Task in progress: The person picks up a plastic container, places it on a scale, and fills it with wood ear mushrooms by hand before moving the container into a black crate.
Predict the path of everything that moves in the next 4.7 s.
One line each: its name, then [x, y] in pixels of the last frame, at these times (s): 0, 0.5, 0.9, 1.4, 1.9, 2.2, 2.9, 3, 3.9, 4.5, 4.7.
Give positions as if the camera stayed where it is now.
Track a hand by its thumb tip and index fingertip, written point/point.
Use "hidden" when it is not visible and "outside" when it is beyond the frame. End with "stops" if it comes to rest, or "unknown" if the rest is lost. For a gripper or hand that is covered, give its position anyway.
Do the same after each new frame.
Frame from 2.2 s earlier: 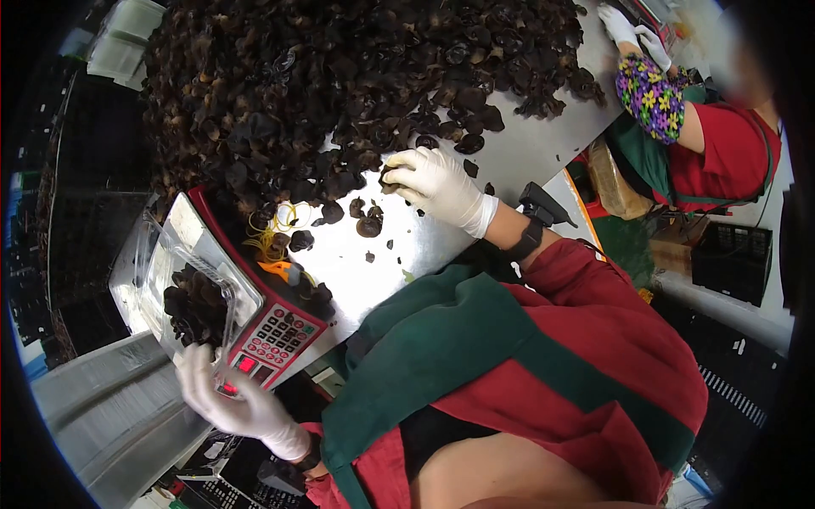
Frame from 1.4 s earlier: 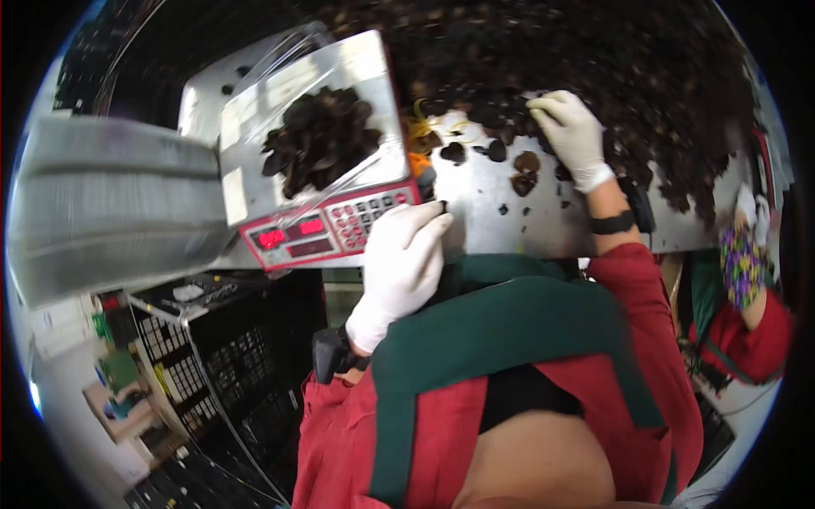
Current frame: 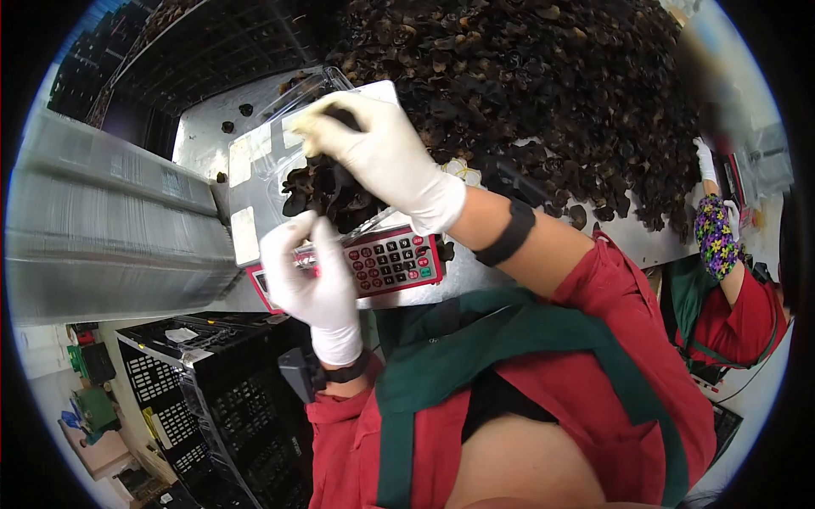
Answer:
small bunch of wood ear mushrooms: hidden [555, 205] [569, 210] [565, 193] [537, 201] [332, 183] hidden hidden hidden hidden hidden
small bunch of wood ear mushrooms: hidden hidden hidden hidden hidden [594, 170] [573, 155] [521, 134] [393, 151] hidden hidden
left hand: [322, 221]/[311, 219] [381, 256]/[376, 241] [535, 229]/[553, 210] [540, 186]/[556, 171] [533, 212]/[530, 184] [334, 213]/[323, 186] [212, 233]/[202, 211] [202, 218]/[193, 197] [373, 176]/[372, 162] [498, 279]/[517, 241] [404, 241]/[411, 193]
right hand: [305, 133]/[297, 140] [394, 263]/[386, 231] [607, 279]/[607, 266] [583, 217]/[580, 205] [575, 175]/[573, 170] [586, 168]/[583, 159] [572, 149]/[561, 134] [530, 130]/[506, 105] [398, 173]/[372, 137] [520, 267]/[509, 254] [571, 207]/[569, 188]

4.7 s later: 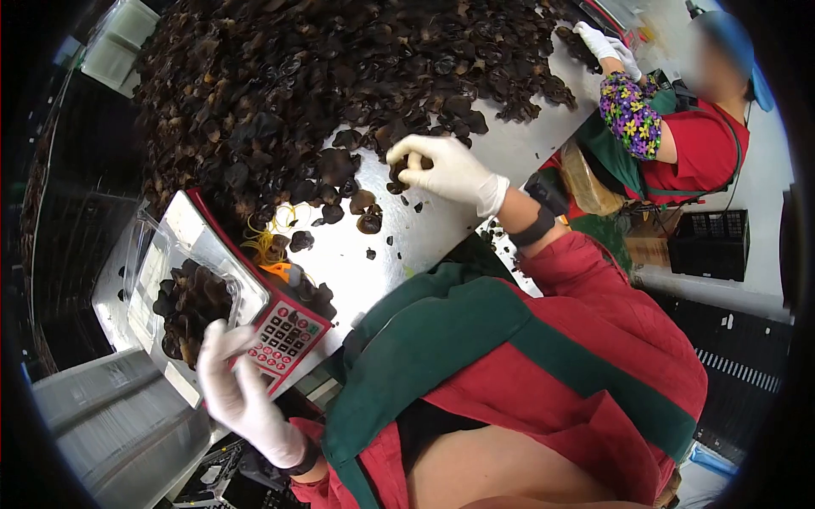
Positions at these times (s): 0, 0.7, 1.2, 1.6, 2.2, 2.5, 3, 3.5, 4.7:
clear plastic clamshell container: [194, 305] [194, 305] [194, 305] [194, 305] [204, 295] [185, 324] [195, 308] [240, 284] outside
handful of wood ear mushrooms: [401, 171] [329, 168] [222, 235] [152, 328] hidden hidden hidden hidden hidden
left hand: [241, 355]/[215, 320] [154, 429]/[141, 415] [155, 415]/[143, 401] [143, 443]/[129, 430] [135, 309]/[113, 305] [170, 395]/[142, 369] [204, 380]/[180, 364] [251, 393]/[217, 381] outside
right hand: [404, 176]/[391, 158] [331, 158]/[323, 170] [223, 222]/[225, 234] [159, 314]/[151, 314] [178, 262]/[180, 254] [212, 240]/[211, 241] [222, 279]/[204, 256] [250, 279]/[227, 249] [190, 395]/[187, 362]

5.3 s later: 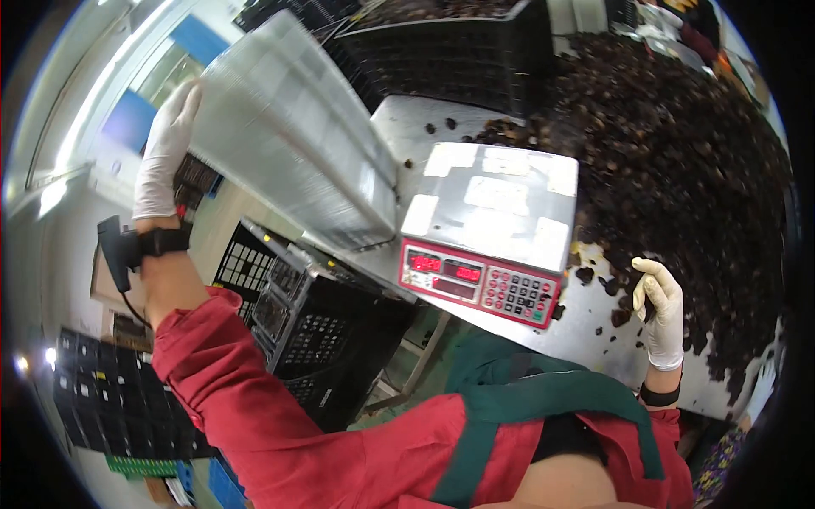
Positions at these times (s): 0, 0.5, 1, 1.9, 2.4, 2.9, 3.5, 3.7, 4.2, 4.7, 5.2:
clear plastic clamshell container: hidden hidden [506, 192] [503, 213] stops
handful of wood ear mushrooms: hidden hidden hidden [689, 320] [652, 306] [657, 288] [663, 265] [653, 258] [648, 278] [463, 197] [479, 218]
handful of wood ear mushrooms: hidden hidden hidden hidden hidden [701, 287] [693, 304] [680, 299] [701, 303] [656, 262] [525, 203]
left hand: [193, 93]/[192, 82] [183, 48]/[186, 44] [495, 251]/[513, 224] [683, 311]/[699, 305] [654, 312]/[664, 300] [662, 294]/[681, 283] [667, 267]/[668, 256] [662, 256]/[663, 252] [648, 266]/[658, 263] [469, 195]/[470, 180] [469, 212]/[469, 182]
right hand: [648, 276]/[632, 267] [677, 310]/[666, 298] [687, 344]/[693, 333] [700, 327]/[705, 323] [686, 268]/[701, 249] [706, 274]/[706, 267] [687, 313]/[701, 296] [675, 310]/[689, 292] [716, 269]/[708, 264] [665, 214]/[649, 211] [503, 168]/[493, 170]

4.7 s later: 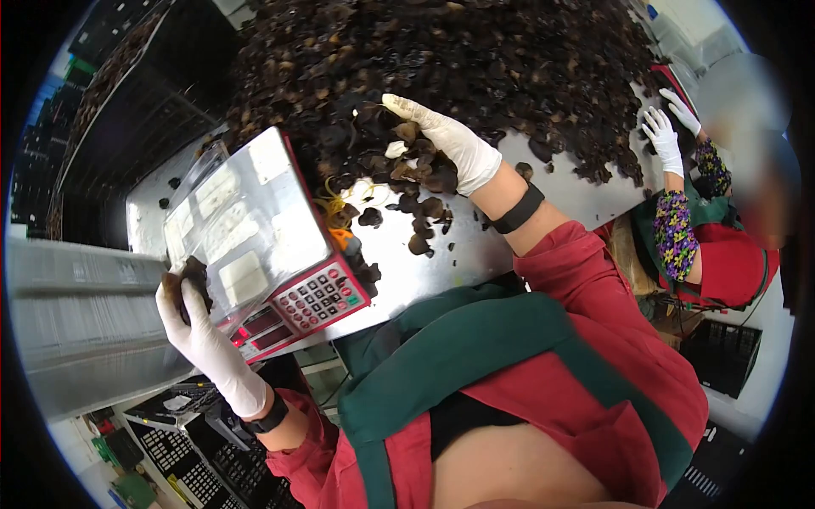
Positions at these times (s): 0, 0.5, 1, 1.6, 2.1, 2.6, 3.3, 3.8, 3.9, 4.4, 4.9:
handful of wood ear mushrooms: [187, 282] [220, 280] [210, 293] hidden hidden hidden hidden hidden hidden hidden hidden
handful of wood ear mushrooms: [423, 155] [218, 252] [212, 264] hidden hidden hidden hidden hidden hidden hidden hidden
handful of wood ear mushrooms: hidden hidden hidden [521, 174] [522, 171] [547, 168] [492, 134] [482, 126] [500, 120] [547, 160] [530, 161]
small bunch of wood ear mushrooms: hidden hidden hidden hidden hidden hidden [420, 242] [453, 205] [456, 210] [482, 154] [479, 163]
left hand: [185, 281]/[179, 264] [205, 287]/[183, 262] [187, 305]/[168, 278] [242, 265]/[233, 237] [438, 224]/[448, 202] [491, 230]/[497, 217] [423, 232]/[421, 231] [442, 193]/[455, 176] [449, 188]/[461, 176] [483, 151]/[482, 146] [480, 164]/[474, 158]
right hand: [392, 101]/[374, 113] [171, 248]/[176, 246] [193, 249]/[179, 239] [564, 163]/[560, 150] [523, 173]/[519, 165] [562, 155]/[544, 159] [485, 135]/[487, 120] [478, 123]/[481, 116] [496, 118]/[500, 111] [544, 155]/[548, 149] [528, 157]/[528, 150]

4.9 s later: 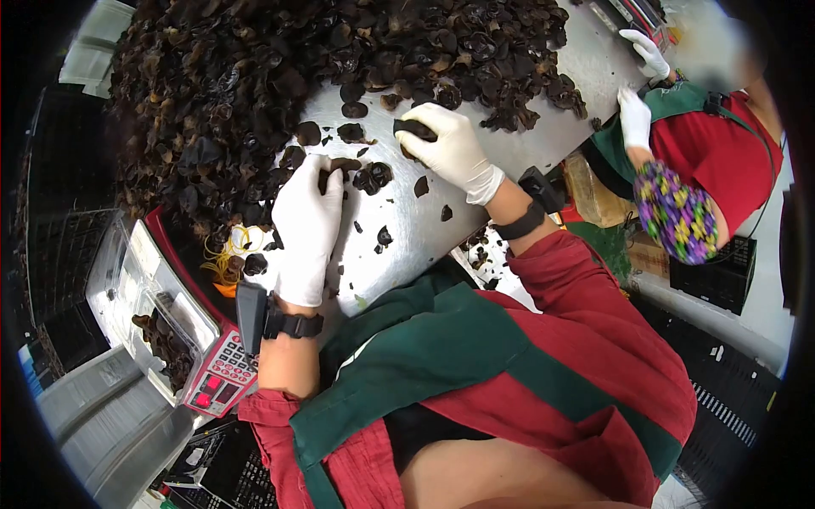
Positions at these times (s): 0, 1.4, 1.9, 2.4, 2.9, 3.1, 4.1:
handful of wood ear mushrooms: [415, 132] [158, 326] hidden hidden hidden hidden hidden
handful of wood ear mushrooms: hidden [371, 179] [371, 179] [371, 179] [369, 182] [419, 163] [380, 145]
left hand: [337, 172]/[328, 167] [160, 369]/[139, 351] [232, 315]/[217, 289] [295, 281]/[289, 257] [302, 288]/[299, 265] [288, 296]/[285, 277] [383, 262]/[384, 226]
right hand: [400, 137]/[401, 125] [192, 282]/[178, 255] [360, 139]/[375, 132] [506, 193]/[504, 188] [383, 185]/[369, 178] [422, 159]/[405, 161] [366, 137]/[340, 132]

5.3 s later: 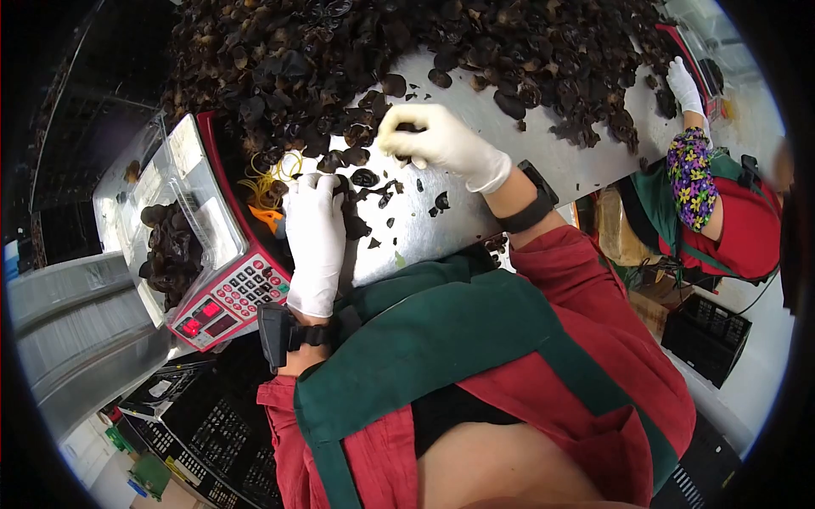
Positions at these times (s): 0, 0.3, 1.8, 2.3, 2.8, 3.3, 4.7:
handful of wood ear mushrooms: [405, 131] [366, 179] hidden hidden hidden hidden hidden
wood ear mushroom scraps: hidden hidden hidden [387, 189] [387, 189] [387, 189] [433, 171]
left hand: [335, 198]/[335, 181] [313, 214]/[306, 202] [107, 211]/[104, 193] [124, 186]/[120, 185] [126, 286]/[108, 263] [384, 220]/[361, 177] [427, 207]/[423, 164]
right hand: [383, 149]/[372, 142] [366, 182]/[367, 168] [137, 284]/[113, 258] [444, 168]/[440, 151] [431, 110]/[430, 84] [419, 146]/[402, 135] [443, 155]/[424, 138]

